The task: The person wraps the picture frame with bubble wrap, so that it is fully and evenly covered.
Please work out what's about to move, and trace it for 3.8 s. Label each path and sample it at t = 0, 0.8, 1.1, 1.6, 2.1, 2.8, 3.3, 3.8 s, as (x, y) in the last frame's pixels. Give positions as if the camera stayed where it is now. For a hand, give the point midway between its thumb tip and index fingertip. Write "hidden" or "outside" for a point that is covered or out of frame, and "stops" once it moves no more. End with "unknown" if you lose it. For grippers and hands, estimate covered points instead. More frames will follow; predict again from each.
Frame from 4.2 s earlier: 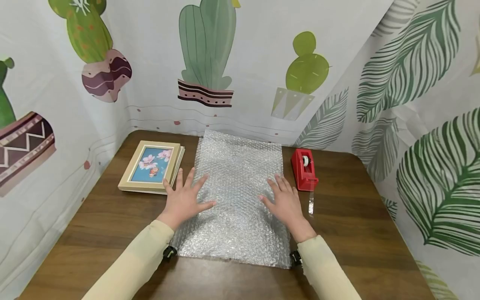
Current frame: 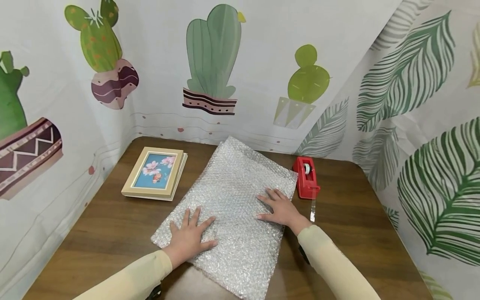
left hand: (214, 230) (203, 227) (203, 227) (203, 227) (204, 226) (160, 176) (140, 174) (132, 176)
right hand: (259, 207) (252, 213) (252, 212) (252, 210) (252, 210) (249, 173) (228, 170) (209, 179)

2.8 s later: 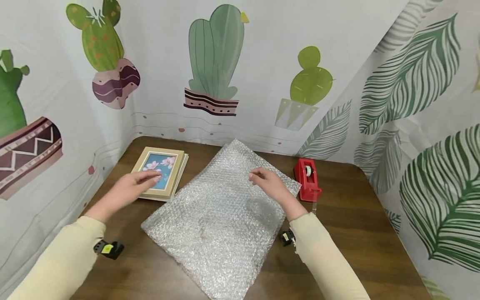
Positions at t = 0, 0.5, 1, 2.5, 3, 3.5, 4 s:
left hand: (161, 177) (140, 175) (132, 176) (123, 182) (125, 185) (124, 184) (133, 182)
right hand: (250, 175) (229, 172) (209, 180) (177, 186) (173, 189) (171, 189) (175, 187)

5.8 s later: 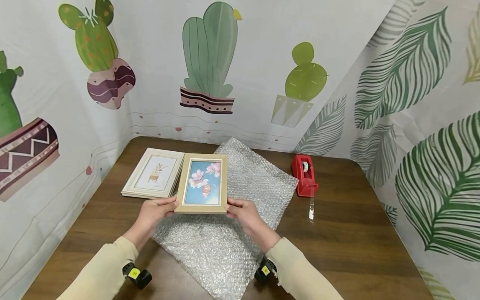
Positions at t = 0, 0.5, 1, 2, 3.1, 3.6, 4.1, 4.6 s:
wooden picture frame with pink flowers on blue: (203, 182) (216, 191) (224, 194) (227, 203) stops
left hand: (177, 202) (191, 210) (199, 214) (205, 222) (206, 209) stops
right hand: (226, 203) (239, 211) (247, 216) (250, 225) (242, 270) (239, 275) (242, 261) (236, 250)

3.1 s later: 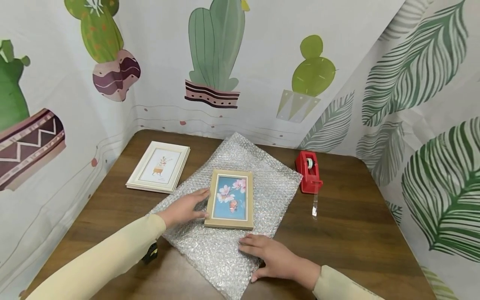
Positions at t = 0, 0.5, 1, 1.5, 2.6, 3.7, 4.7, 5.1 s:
bubble wrap sheet: (227, 208) (227, 208) (228, 208) (227, 205) (229, 193) stops
left hand: (210, 204) (214, 203) (213, 202) (212, 202) (208, 191) (210, 191) (213, 186) (236, 202)
right hand: (245, 265) (242, 270) (245, 256) (239, 245) (243, 203) (240, 196) stops

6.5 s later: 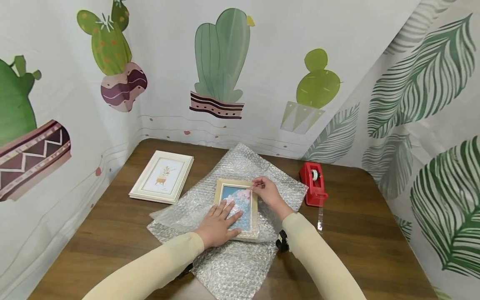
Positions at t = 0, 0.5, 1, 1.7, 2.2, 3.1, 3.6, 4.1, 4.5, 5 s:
right hand: (252, 185) (270, 167) (266, 164) (261, 160) (249, 161) (238, 164) (238, 184) (237, 194) (234, 201) (233, 203)

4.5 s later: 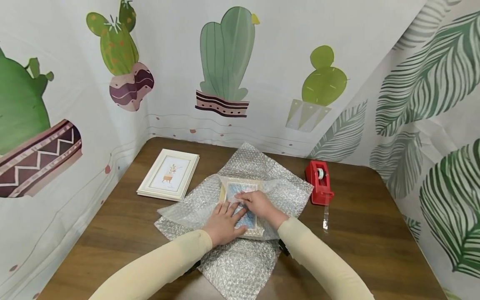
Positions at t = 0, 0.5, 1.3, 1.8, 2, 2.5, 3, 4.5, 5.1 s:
right hand: (239, 199) (238, 201) (238, 204) (240, 204) (242, 203) (273, 184) (283, 187) (284, 191) (256, 188)

